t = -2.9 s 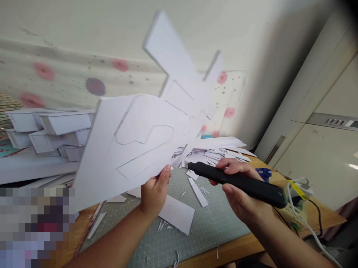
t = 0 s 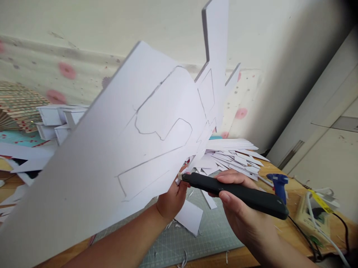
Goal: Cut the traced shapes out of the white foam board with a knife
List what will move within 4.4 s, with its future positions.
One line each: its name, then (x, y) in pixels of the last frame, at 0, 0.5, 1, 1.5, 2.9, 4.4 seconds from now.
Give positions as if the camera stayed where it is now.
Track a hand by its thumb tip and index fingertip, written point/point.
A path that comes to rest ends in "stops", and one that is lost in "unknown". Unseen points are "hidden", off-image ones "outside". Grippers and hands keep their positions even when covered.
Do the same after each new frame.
white foam board with traced shapes: (165, 127) (171, 126) (179, 124) (173, 123) (180, 126) (186, 122)
black utility knife: (235, 194) (241, 191) (245, 189) (242, 188) (249, 205) (247, 211)
left hand: (188, 176)/(191, 170) (187, 176)/(189, 164) (189, 175)/(192, 182) (188, 171)/(189, 188) (193, 174)/(193, 194) (194, 175)/(192, 193)
right hand: (222, 193)/(221, 181) (226, 187)/(226, 178) (229, 185)/(229, 176) (226, 190)/(229, 175) (220, 189)/(229, 185) (219, 197)/(226, 189)

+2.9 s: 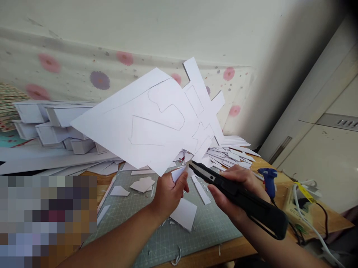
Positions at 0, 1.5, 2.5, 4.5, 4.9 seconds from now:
white foam board with traced shapes: (173, 123) (180, 119) (168, 122) (193, 127) (191, 130)
black utility knife: (241, 199) (238, 206) (262, 187) (239, 173) (240, 174)
right hand: (212, 185)/(221, 181) (212, 193)/(218, 185) (237, 187)/(242, 182) (228, 163)/(230, 163) (227, 166)/(231, 163)

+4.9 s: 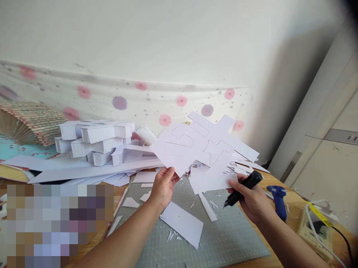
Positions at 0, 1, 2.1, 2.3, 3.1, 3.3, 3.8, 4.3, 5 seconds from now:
white foam board with traced shapes: (197, 146) (197, 146) (196, 154) (194, 154) (192, 150) (192, 151) (193, 150) stops
black utility knife: (243, 189) (245, 189) (247, 188) (247, 183) (230, 188) (231, 188) (231, 189) (237, 188) (236, 188)
left hand: (176, 167)/(176, 167) (173, 165)/(175, 163) (182, 177)/(178, 179) (182, 176)/(180, 178) (188, 182)/(186, 189) (190, 183)/(189, 189) (190, 181)/(190, 187) (192, 184)/(191, 194) (193, 185)/(186, 200)
right hand: (231, 180)/(235, 178) (233, 178)/(238, 180) (237, 176)/(239, 177) (241, 170)/(239, 168) (220, 175)/(222, 171) (221, 176)/(223, 170) (221, 175)/(222, 169) (227, 177)/(225, 170) (226, 177)/(225, 169)

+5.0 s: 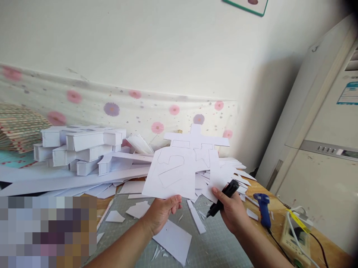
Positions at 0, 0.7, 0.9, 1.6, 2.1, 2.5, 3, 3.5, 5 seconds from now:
white foam board with traced shapes: (185, 160) (186, 163) (186, 163) (183, 157) (160, 156) (170, 160) (171, 184) (161, 238) (163, 220)
black utility knife: (223, 198) (223, 199) (223, 199) (224, 201) (232, 207) (229, 215) (203, 213) (195, 265) (215, 263)
left hand: (181, 196)/(174, 213) (173, 186)/(175, 187) (174, 187)/(175, 184) (174, 185)/(174, 184) (167, 178)/(167, 179) (171, 183)/(171, 186) (172, 207)/(174, 218) outside outside
right hand: (213, 187)/(213, 179) (214, 186)/(216, 182) (214, 186)/(214, 183) (215, 187)/(215, 189) (225, 203)/(218, 193) (219, 219)/(217, 189) (197, 215)/(189, 206) (193, 267)/(178, 261) (194, 260)/(191, 241)

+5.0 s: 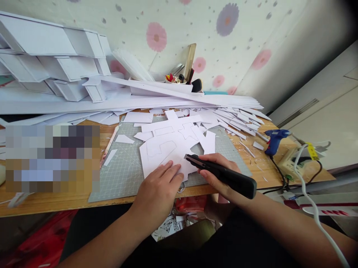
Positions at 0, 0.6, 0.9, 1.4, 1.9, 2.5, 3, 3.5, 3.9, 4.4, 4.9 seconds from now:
black utility knife: (223, 175) (218, 176) (217, 179) (217, 184) (221, 189) (223, 198) (223, 208) (225, 216) (224, 219) (234, 200) (218, 184)
right hand: (201, 172)/(199, 160) (200, 173)/(196, 161) (200, 176)/(196, 162) (200, 180)/(196, 165) (203, 183)/(197, 168) (204, 190)/(198, 175) (203, 196)/(199, 181) (207, 203)/(200, 186) (209, 206)/(201, 188) (211, 188)/(206, 174) (200, 176)/(196, 164)

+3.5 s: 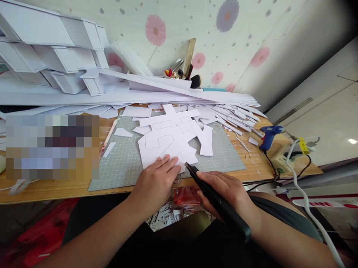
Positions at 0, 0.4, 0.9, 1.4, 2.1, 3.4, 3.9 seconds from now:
black utility knife: (218, 201) (217, 204) (227, 187) (213, 173) (212, 172) (211, 174) (213, 184)
right hand: (202, 191)/(196, 175) (204, 194)/(196, 177) (206, 177)/(202, 163) (197, 167)/(192, 155) (197, 166)/(192, 154) (196, 169)/(191, 156) (199, 178)/(192, 163)

